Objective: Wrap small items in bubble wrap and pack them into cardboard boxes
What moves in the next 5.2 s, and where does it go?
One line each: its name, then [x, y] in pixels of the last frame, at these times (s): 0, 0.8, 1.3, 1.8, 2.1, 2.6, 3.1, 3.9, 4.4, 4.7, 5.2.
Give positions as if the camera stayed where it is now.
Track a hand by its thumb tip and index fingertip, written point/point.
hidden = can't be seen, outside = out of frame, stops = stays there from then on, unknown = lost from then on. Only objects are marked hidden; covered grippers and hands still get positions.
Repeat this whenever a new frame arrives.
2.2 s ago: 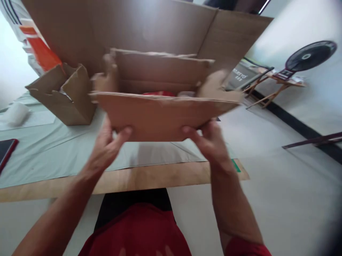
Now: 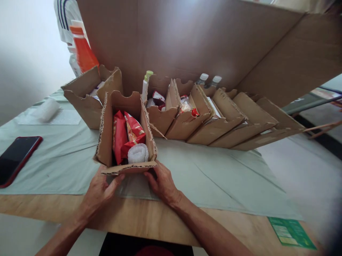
cardboard box with red snack packets: [128, 135] [128, 104] [123, 101] stops
cardboard box with white and purple packs: [91, 96] [91, 96] [91, 96] [85, 98] [57, 128] [113, 164] [165, 147] [177, 141] [184, 138] [175, 143] [175, 143]
long bubble wrap strip: [47, 110] [47, 110] [47, 110] [47, 110] [47, 110] [47, 110] [47, 110] [45, 108] [70, 135] [132, 178] [168, 188]
left hand: [121, 173]/[117, 171] [132, 146]/[132, 134] [119, 189]/[128, 176] [85, 182]/[89, 175] [49, 184]/[22, 175] [85, 199]/[65, 176] [141, 171]/[128, 148] [51, 106]/[43, 116] [55, 135]/[67, 136] [109, 183]/[126, 176] [123, 189]/[121, 166]
right hand: [146, 173]/[143, 161] [144, 177]/[139, 170] [139, 161]/[132, 156] [82, 98]/[85, 102] [82, 140]/[81, 150] [176, 188]/[176, 157] [181, 171]/[182, 163] unknown

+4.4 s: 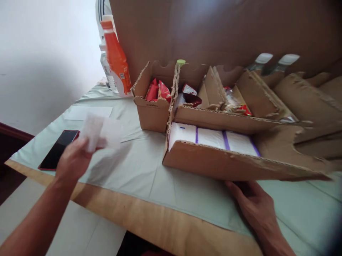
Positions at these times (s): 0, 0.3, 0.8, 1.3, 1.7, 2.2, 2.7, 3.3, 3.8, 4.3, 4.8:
cardboard box with white and purple packs: [224, 146] [216, 155] stops
long bubble wrap strip: [100, 133] [156, 185] [202, 209] [215, 229] [194, 210] [188, 200] [193, 203] [187, 198] [206, 215] [190, 215] [183, 202]
left hand: [88, 134]/[98, 135] [134, 192]/[151, 184] [150, 205]/[147, 176] [162, 208]/[156, 208] [153, 184]/[149, 159] [173, 217]/[175, 188] [175, 222]/[175, 190] [155, 181]/[157, 165] [149, 202]/[150, 202] [150, 224]/[160, 214] [169, 210]/[172, 187]
right hand: [226, 178]/[228, 179] [276, 234]/[272, 202] [237, 232]/[224, 220] outside/[296, 251] [262, 217]/[269, 197] [178, 208]/[174, 187] [228, 229]/[225, 200] [228, 206]/[221, 189] [303, 254]/outside outside/[237, 238] [184, 219]/[183, 192]

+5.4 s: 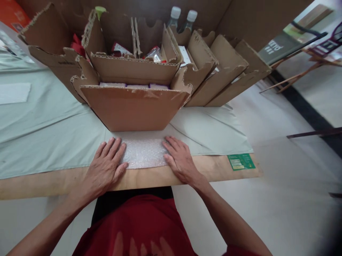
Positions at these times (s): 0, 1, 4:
long bubble wrap strip: [142, 152] [136, 153] [135, 85]
right hand: [163, 154]/[160, 143] [165, 156]/[164, 136] [204, 96]/[200, 92]

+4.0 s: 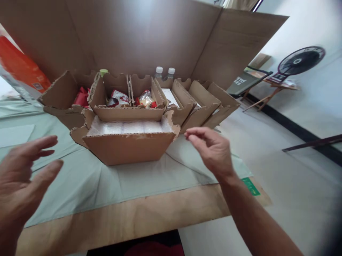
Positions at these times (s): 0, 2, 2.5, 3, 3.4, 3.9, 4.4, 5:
cardboard box with white and purple packs: [130, 137] [30, 209] outside [38, 109] [39, 108] [32, 108] stops
long bubble wrap strip: [128, 128] [27, 201] [33, 132] [36, 91] [36, 91] [36, 91] hidden hidden
right hand: [187, 135]/[183, 130] [100, 167]/[91, 143] [69, 160]/[64, 146] [79, 160]/[72, 154] [78, 161]/[72, 157] [64, 192]/[66, 178] [115, 179]/[113, 165] [113, 179]/[112, 165]

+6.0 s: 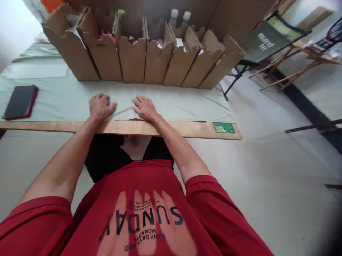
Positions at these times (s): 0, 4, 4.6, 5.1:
left hand: [115, 103]/[110, 99] [161, 109]/[165, 105] [166, 106]/[167, 103] [163, 106]/[166, 104]

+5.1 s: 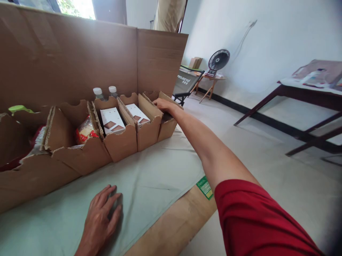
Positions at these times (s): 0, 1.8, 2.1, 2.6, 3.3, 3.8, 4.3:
bubble wrap sheet: hidden [98, 206] [99, 210] [88, 233] outside outside outside
bubble wrap piece: hidden hidden hidden hidden [75, 224] outside [95, 250]
left hand: [117, 204]/[121, 196] [101, 215]/[90, 194] [89, 209]/[93, 203] unknown
right hand: [153, 111]/[151, 110] [156, 98]/[150, 98] [146, 123]/[143, 125] unknown

